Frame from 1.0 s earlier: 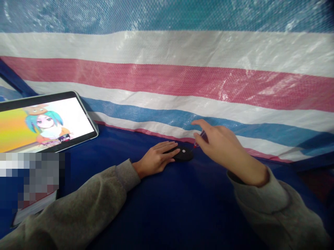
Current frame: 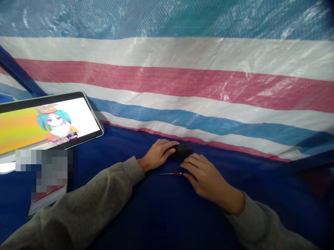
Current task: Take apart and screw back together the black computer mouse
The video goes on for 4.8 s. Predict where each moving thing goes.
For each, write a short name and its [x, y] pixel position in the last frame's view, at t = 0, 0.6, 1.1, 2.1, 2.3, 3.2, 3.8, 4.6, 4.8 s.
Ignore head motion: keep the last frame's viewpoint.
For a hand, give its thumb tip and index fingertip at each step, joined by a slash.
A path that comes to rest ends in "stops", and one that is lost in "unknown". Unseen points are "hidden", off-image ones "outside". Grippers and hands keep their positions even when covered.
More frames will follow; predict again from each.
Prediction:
black computer mouse: [180, 151] [178, 156] [178, 156] [178, 157] [178, 157] [177, 157] [181, 155] [179, 150] [182, 153]
small red and blue screwdriver: [176, 174] [176, 170] [176, 170] [176, 170] [176, 170] [176, 170] [176, 170] [202, 151] [206, 136]
left hand: [175, 150]/[179, 144] [173, 152]/[177, 149] [173, 154]/[175, 154] [173, 151]/[174, 151] [173, 152]/[175, 151] [177, 165]/[178, 150] [177, 163]/[183, 151] [175, 157]/[181, 147] [177, 160]/[183, 149]
right hand: [186, 172]/[180, 169] [181, 164]/[180, 148] [181, 164]/[179, 148] [181, 164]/[180, 148] [181, 164]/[180, 148] [181, 164]/[182, 147] [189, 156]/[188, 146] [202, 149]/[203, 151] [206, 128]/[210, 133]

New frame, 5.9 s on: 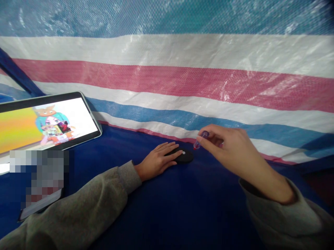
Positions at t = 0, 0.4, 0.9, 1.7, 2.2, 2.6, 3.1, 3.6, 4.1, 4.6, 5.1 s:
right hand: [200, 137]/[200, 139] [201, 140]/[198, 141] [196, 138]/[192, 143] [198, 136]/[188, 133] [200, 139]/[189, 139] [203, 140]/[188, 133] [201, 140]/[187, 133] [202, 142]/[187, 136] [197, 144]/[184, 141] [197, 142]/[185, 140] [200, 139]/[187, 132]

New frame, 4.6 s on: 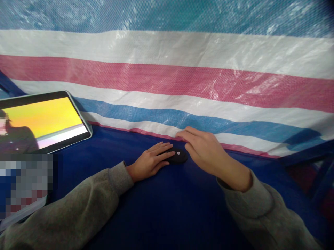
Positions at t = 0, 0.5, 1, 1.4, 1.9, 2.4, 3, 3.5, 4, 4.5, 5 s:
right hand: [188, 141]/[177, 139] [191, 137]/[179, 131] [190, 137]/[180, 131] [190, 136]/[178, 130] [187, 137]/[181, 135] [190, 136]/[179, 133] [191, 135]/[180, 132] [190, 138]/[181, 134] [188, 136]/[180, 134] [187, 140]/[178, 135] [189, 136]/[181, 128]

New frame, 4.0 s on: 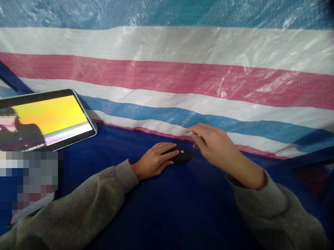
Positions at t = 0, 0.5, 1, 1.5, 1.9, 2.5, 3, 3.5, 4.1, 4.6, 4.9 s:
right hand: [194, 135]/[185, 133] [193, 139]/[183, 134] [194, 135]/[187, 127] [193, 134]/[190, 130] [195, 137]/[187, 123] [193, 136]/[184, 127] [194, 139]/[183, 129] [194, 134]/[188, 131] [192, 134]/[190, 124] stops

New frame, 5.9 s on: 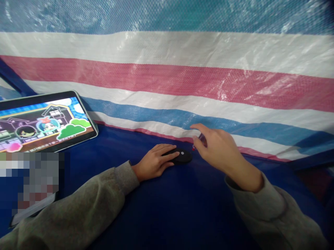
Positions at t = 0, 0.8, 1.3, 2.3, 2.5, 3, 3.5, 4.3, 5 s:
black computer mouse: [181, 156] [181, 156] [181, 156] [180, 156] [180, 156] [180, 155] [177, 154] [174, 156] [174, 160]
small red and blue screwdriver: [198, 142] [198, 141] [197, 141] [199, 141] [199, 142] [201, 139] [182, 174] [174, 178] [174, 178]
right hand: [195, 136]/[190, 127] [196, 137]/[191, 122] [194, 136]/[192, 122] [198, 136]/[192, 128] [197, 138]/[190, 128] [201, 138]/[190, 127] [192, 170]/[178, 167] [178, 169]/[177, 150] [178, 167]/[177, 152]

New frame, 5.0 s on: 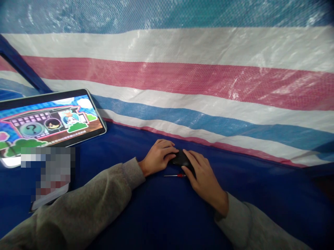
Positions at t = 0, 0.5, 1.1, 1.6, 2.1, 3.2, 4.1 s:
left hand: [175, 154]/[179, 152] [175, 151]/[177, 152] [175, 151]/[177, 151] [177, 157]/[181, 154] [180, 168]/[183, 151] [177, 169]/[179, 153] [177, 169]/[182, 147]

